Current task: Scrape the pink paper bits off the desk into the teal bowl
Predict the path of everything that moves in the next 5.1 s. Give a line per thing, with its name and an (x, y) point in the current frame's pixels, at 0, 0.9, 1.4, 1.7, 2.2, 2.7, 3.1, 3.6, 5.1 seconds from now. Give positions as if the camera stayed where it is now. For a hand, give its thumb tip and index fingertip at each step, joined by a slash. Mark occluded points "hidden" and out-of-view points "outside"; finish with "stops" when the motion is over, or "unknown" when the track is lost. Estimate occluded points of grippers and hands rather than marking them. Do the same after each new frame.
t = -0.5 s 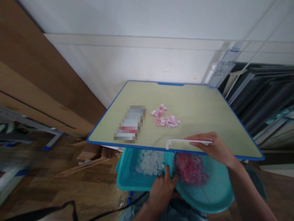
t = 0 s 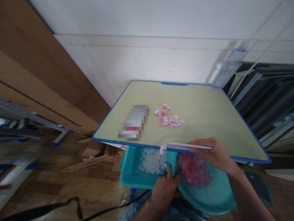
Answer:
white plastic scraper: (189, 146) (209, 134) (210, 135) (212, 140) (221, 151) (204, 125) (189, 126) (190, 124) (187, 143)
right hand: (190, 149)/(184, 148) (212, 136)/(205, 134) (213, 138)/(205, 136) (216, 141)/(208, 140) (230, 154)/(220, 151) (205, 129)/(199, 127) (192, 127)/(187, 126) (189, 127)/(183, 125) (187, 146)/(181, 145)

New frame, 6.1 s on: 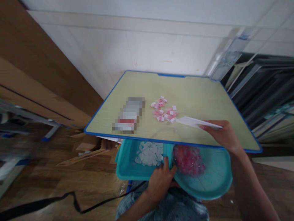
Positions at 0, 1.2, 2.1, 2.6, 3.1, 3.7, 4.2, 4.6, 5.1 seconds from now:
white plastic scraper: (198, 123) (202, 133) (189, 121) (187, 121) (186, 123) (186, 121) (207, 126) (187, 124) (188, 135)
right hand: (200, 126)/(198, 125) (200, 133)/(195, 132) (189, 123)/(184, 122) (188, 123)/(184, 121) (187, 125)/(182, 122) (188, 123)/(183, 122) (209, 130)/(205, 128) (190, 127)/(186, 126) (201, 131)/(188, 133)

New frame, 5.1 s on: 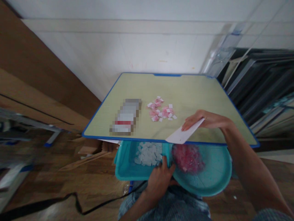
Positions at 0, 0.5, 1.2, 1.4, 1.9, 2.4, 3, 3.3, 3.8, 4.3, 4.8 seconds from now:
white plastic scraper: (184, 133) (217, 138) (222, 131) (224, 139) (220, 131) (196, 121) (193, 127) (181, 131) (171, 132) (180, 123) (167, 134)
right hand: (196, 129)/(185, 132) (238, 136)/(217, 137) (229, 137)/(221, 134) (228, 143)/(221, 139) (221, 135)/(212, 131) (198, 125)/(193, 124) (194, 131)/(188, 129) (183, 135)/(176, 133) (174, 136)/(170, 137) (181, 124)/(177, 124) (171, 136)/(166, 136)

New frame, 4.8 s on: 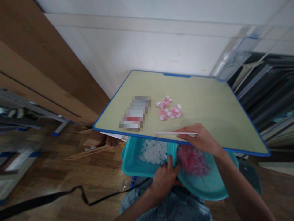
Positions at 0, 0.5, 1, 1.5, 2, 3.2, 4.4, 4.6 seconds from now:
white plastic scraper: (177, 133) (191, 118) (192, 123) (194, 120) (179, 133) (208, 133) (207, 116) (203, 117)
right hand: (181, 135)/(175, 135) (195, 122)/(191, 122) (195, 124)/(192, 125) (195, 124)/(192, 124) (187, 133)/(179, 133) (222, 137)/(209, 133) (212, 120)/(213, 121) (208, 119)/(208, 120)

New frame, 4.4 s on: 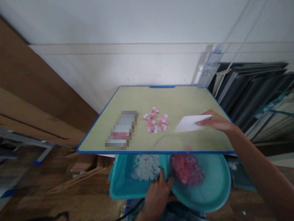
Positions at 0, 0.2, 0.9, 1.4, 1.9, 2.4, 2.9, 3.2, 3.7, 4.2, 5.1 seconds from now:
white plastic scraper: (192, 123) (188, 125) (203, 138) (183, 124) (183, 130) (186, 129) (182, 134) (180, 134) (184, 131) (186, 136) (185, 133)
small white paper strip: hidden hidden hidden (165, 134) (165, 137) (165, 141) (161, 145) (161, 141) stops
right hand: (196, 126)/(198, 127) (192, 126)/(193, 127) (208, 142)/(212, 143) (184, 125)/(193, 129) (186, 130)/(194, 134) (188, 132)/(196, 136) (185, 136)/(191, 140) (183, 134)/(183, 137) (187, 132)/(187, 133) (188, 137)/(190, 141) (187, 135)/(187, 138)

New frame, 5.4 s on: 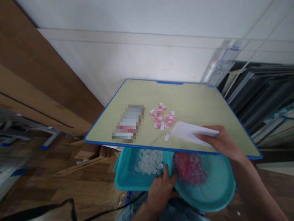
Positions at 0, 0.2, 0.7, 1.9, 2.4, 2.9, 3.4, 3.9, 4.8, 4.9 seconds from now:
white plastic scraper: (193, 133) (184, 135) (176, 136) (178, 133) (179, 130) (177, 132) (172, 133) (175, 133) (195, 133) (202, 134)
small white paper strip: (167, 138) (163, 139) (153, 143) hidden hidden hidden hidden hidden hidden hidden
small white paper square: hidden hidden hidden (157, 136) (158, 136) (155, 139) (150, 143) hidden hidden hidden
right hand: (196, 135)/(195, 137) (186, 138)/(185, 141) (179, 137)/(179, 141) (183, 134)/(181, 137) (183, 132)/(183, 134) (180, 133)/(179, 131) (174, 135)/(173, 134) (177, 135)/(178, 137) (197, 135)/(198, 137) (206, 136)/(209, 139)

